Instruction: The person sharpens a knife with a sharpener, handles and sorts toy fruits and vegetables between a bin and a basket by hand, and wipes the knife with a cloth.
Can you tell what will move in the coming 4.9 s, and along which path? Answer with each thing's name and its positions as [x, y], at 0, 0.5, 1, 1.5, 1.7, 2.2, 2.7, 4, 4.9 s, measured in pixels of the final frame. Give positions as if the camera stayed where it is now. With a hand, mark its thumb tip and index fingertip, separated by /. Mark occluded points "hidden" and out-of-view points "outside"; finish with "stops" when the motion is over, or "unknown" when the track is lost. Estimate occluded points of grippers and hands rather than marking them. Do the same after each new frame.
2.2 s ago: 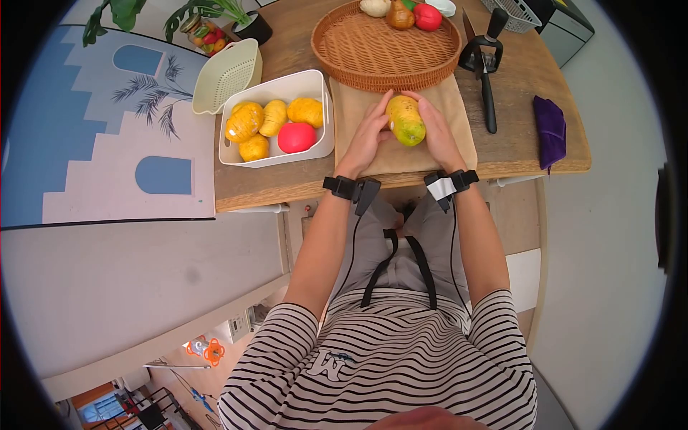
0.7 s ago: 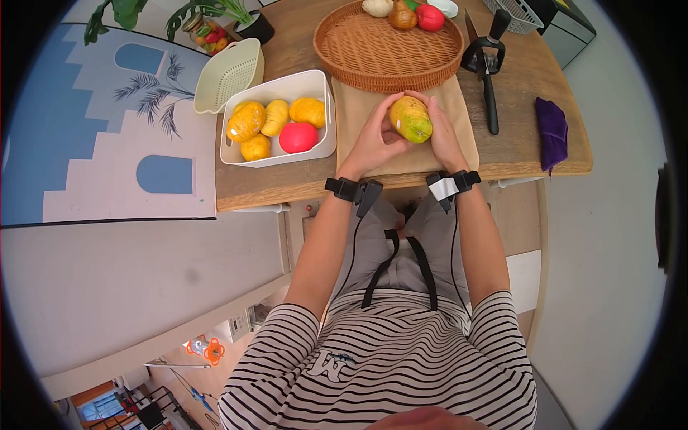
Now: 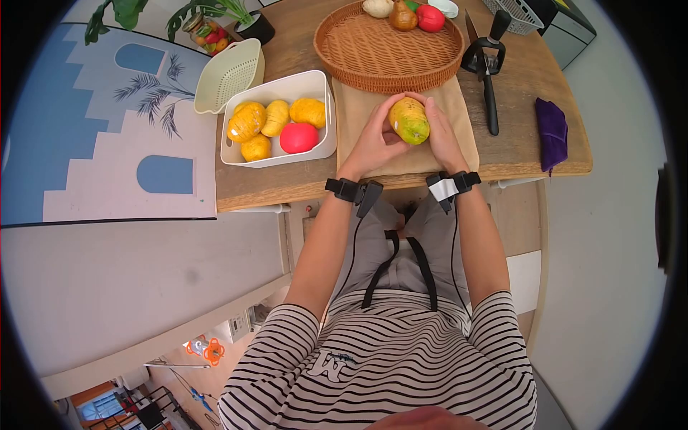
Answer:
yellow-green speckled papaya: [410, 120] [409, 121] [399, 109] [409, 121] [407, 121] [409, 116] [402, 115] [401, 109] [394, 111]
left hand: [410, 145]/[401, 96] [409, 146]/[401, 96] [401, 119]/[402, 109] [400, 117]/[408, 122] [398, 113]/[396, 102] [417, 143]/[399, 91] [402, 125]/[396, 105] [402, 123]/[391, 97] [400, 118]/[392, 98]

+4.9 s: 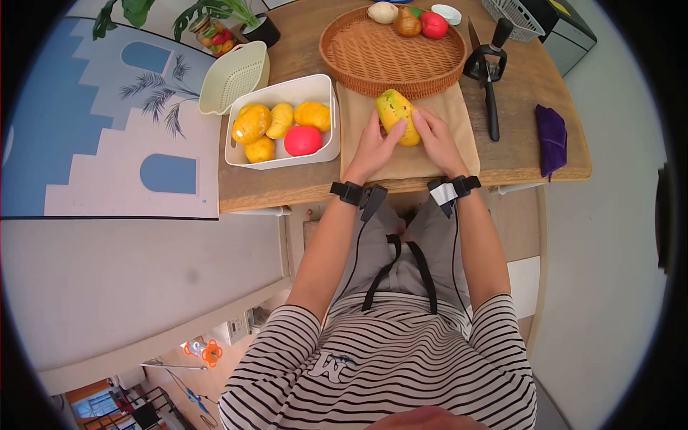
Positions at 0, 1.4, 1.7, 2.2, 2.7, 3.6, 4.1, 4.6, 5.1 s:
yellow-green speckled papaya: [397, 116] [274, 134] [280, 136] stops
brown pear-like fruit: [407, 23] [407, 23] [407, 23] [407, 23] [416, 27] [427, 38] [403, 51] [404, 119] [409, 119]
left hand: [403, 124]/[395, 103] [282, 149]/[258, 125] [290, 123]/[266, 101] [411, 43]/[401, 12] [409, 36]/[404, 11] [422, 46]/[421, 23] [421, 63]/[394, 37] [406, 114]/[402, 107] [410, 118]/[409, 108]

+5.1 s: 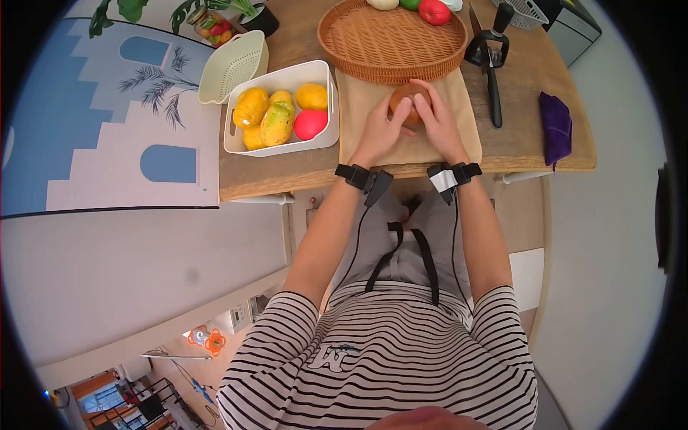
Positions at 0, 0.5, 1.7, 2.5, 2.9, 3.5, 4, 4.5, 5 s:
brown pear-like fruit: [409, 104] [411, 108] [417, 103] [278, 67] [278, 77] [279, 90] stops
red toy apple: [434, 12] [434, 12] [434, 12] [434, 12] [434, 12] [434, 12] [429, 10] [439, 17] [429, 97]
left hand: [409, 103]/[408, 93] [400, 96]/[405, 95] [427, 133]/[408, 82] [292, 71]/[269, 57] [298, 83]/[280, 74] [393, 101]/[395, 108] [390, 103]/[395, 109] [390, 103]/[395, 107] [401, 98]/[393, 79]
right hand: [418, 95]/[412, 87] [415, 95]/[409, 87] [430, 88]/[414, 93] [419, 91]/[405, 96] [409, 98]/[403, 99] [410, 100]/[405, 100] [420, 5]/outside [432, 18]/outside [442, 74]/[424, 75]

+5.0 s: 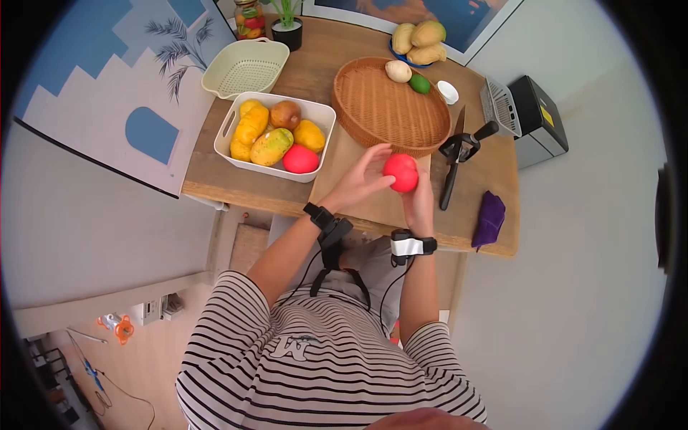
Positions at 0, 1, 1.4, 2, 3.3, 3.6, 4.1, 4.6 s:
red toy apple: [401, 172] [381, 171] [386, 172] [381, 172] [382, 172] [374, 156] [322, 116] [321, 117]
cream-white oval toy vegetable: [398, 71] [398, 71] [398, 71] [398, 71] [398, 71] [398, 71] [398, 71] [393, 98]
left hand: [389, 172]/[387, 153] [382, 164]/[382, 160] [386, 169]/[386, 161] [375, 161]/[382, 160] [386, 171]/[384, 158] [383, 164]/[373, 135] [329, 122]/[323, 93] [418, 85]/[418, 63]
right hand: [424, 163]/[409, 157] [394, 170]/[393, 159] [401, 169]/[395, 157] [392, 171]/[391, 158] [399, 169]/[393, 160] [410, 168]/[391, 160] [393, 169]/[388, 165] [389, 172]/[386, 169]

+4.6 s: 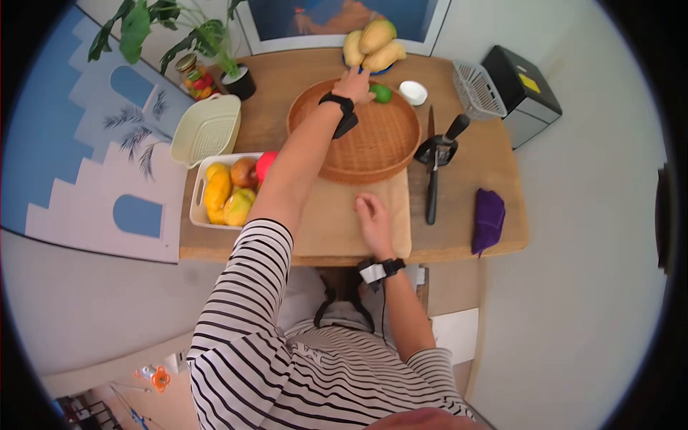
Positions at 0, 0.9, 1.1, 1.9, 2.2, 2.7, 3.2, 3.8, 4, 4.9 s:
cream-white oval toy vegetable: [351, 120] [348, 201] [350, 205] [356, 208] [354, 210] [348, 214] [269, 201] [269, 204] [247, 204] [207, 209]
left hand: [374, 97]/[369, 72] [351, 191]/[346, 183] [339, 193]/[346, 186] [347, 204]/[353, 190] [346, 202]/[355, 196] [352, 216]/[346, 191] [286, 209]/[262, 177] [286, 213]/[261, 180] [269, 209]/[235, 182] [214, 212]/[194, 195]
right hand: [359, 202]/[358, 198] [339, 225]/[361, 182] [341, 220]/[352, 192] [360, 204]/[360, 187] [356, 207]/[358, 188] [370, 201]/[359, 187] [360, 200]/[358, 196] stops

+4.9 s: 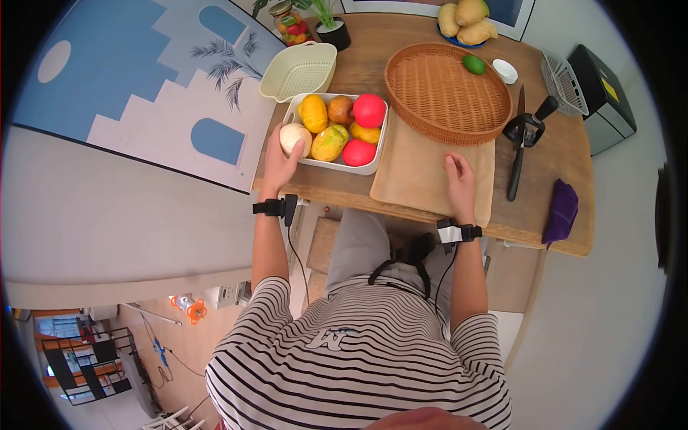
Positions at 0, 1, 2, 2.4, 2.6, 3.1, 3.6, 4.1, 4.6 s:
green toy avocado: [473, 64] [480, 68] [441, 163] [437, 158] [437, 162] [442, 163] stops
left hand: [301, 144]/[282, 126] [480, 80]/[481, 57] [440, 156]/[442, 153] [437, 153]/[440, 149] [436, 152]/[438, 150] [431, 150]/[443, 156] [434, 152]/[444, 156] [432, 150]/[442, 157] [437, 153]/[444, 157]
right hand: [447, 160]/[446, 156] [445, 163]/[446, 159] [434, 174]/[446, 150] [430, 174]/[447, 146] [427, 175]/[443, 146] [436, 168]/[442, 152] stops

